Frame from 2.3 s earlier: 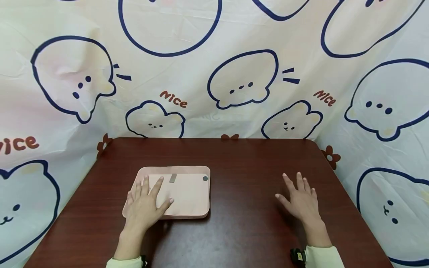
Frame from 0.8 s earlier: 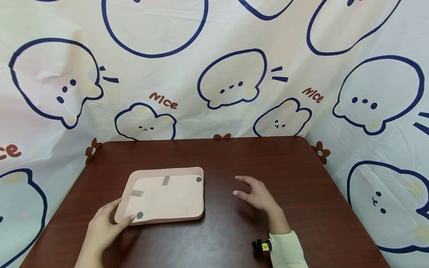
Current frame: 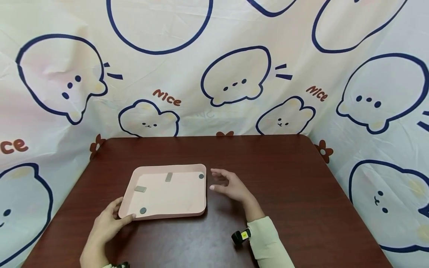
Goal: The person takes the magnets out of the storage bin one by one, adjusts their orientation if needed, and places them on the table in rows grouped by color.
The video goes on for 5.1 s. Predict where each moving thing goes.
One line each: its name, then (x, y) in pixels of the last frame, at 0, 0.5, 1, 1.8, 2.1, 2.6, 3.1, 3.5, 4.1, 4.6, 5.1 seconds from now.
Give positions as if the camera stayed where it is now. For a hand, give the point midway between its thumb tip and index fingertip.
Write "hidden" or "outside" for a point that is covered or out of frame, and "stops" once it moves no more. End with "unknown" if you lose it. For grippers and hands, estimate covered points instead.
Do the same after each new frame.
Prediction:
silver rectangular magnet: (169, 177) (169, 177) (169, 177) (169, 177) (169, 177) (168, 177) (165, 178) (165, 179) (162, 182) stops
right hand: (207, 178) (193, 176) (181, 175) (167, 174) (167, 173) (165, 175) (162, 177) (162, 179) (161, 180) (160, 184) (162, 185)

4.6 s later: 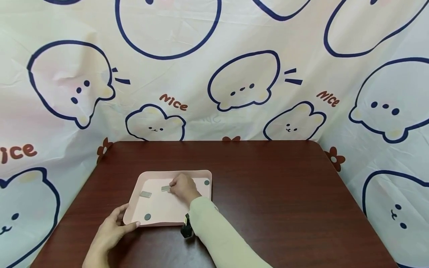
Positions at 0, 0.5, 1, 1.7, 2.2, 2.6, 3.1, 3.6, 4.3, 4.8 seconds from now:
silver rectangular magnet: (166, 188) (168, 189) (168, 190) (175, 188) (188, 181) (197, 180) (205, 179) (217, 172) (221, 173) (222, 174)
right hand: (165, 189) (168, 191) (168, 191) (175, 187) (187, 181) (196, 179) (203, 179) (216, 174) (219, 173) (220, 175)

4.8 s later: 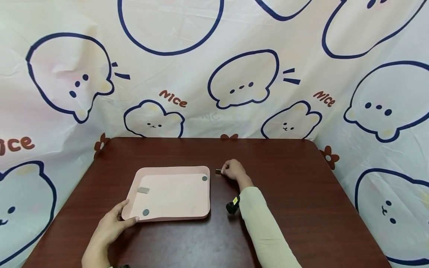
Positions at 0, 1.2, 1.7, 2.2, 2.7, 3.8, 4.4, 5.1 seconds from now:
right hand: (218, 171) (218, 169) (215, 167) (208, 167) (194, 168) (164, 178) (154, 185) (141, 191)

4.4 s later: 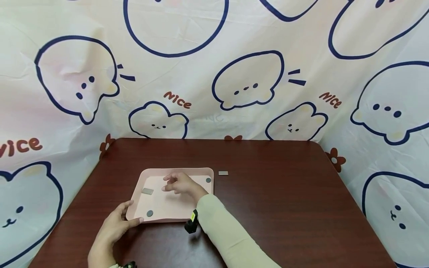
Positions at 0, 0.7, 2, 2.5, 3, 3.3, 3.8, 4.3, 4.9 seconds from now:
silver rectangular magnet: (147, 191) (147, 191) (149, 193) (150, 195) (151, 192) (154, 191) (163, 188) (180, 185) (192, 181)
right hand: (158, 186) (145, 192) (149, 194) (150, 198) (150, 193) (152, 192) (162, 189) (179, 184) (191, 182)

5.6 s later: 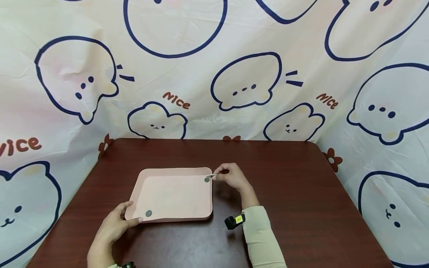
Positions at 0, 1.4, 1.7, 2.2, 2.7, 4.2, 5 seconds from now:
silver rectangular magnet: (212, 175) (249, 172) (254, 172) (258, 172) stops
right hand: (210, 177) (247, 173) (252, 173) (256, 173) (260, 174) (251, 167) (226, 167)

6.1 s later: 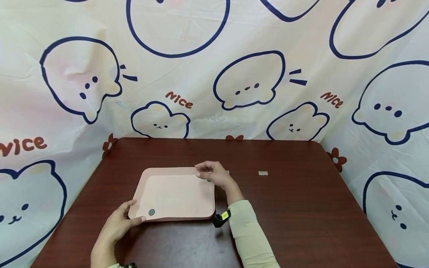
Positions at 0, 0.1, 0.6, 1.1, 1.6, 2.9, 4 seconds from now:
dark gray round magnet: (209, 180) hidden hidden hidden hidden (186, 187) (189, 186)
right hand: (193, 171) (189, 172) (182, 179) (174, 182) (177, 179) (181, 188) (184, 188)

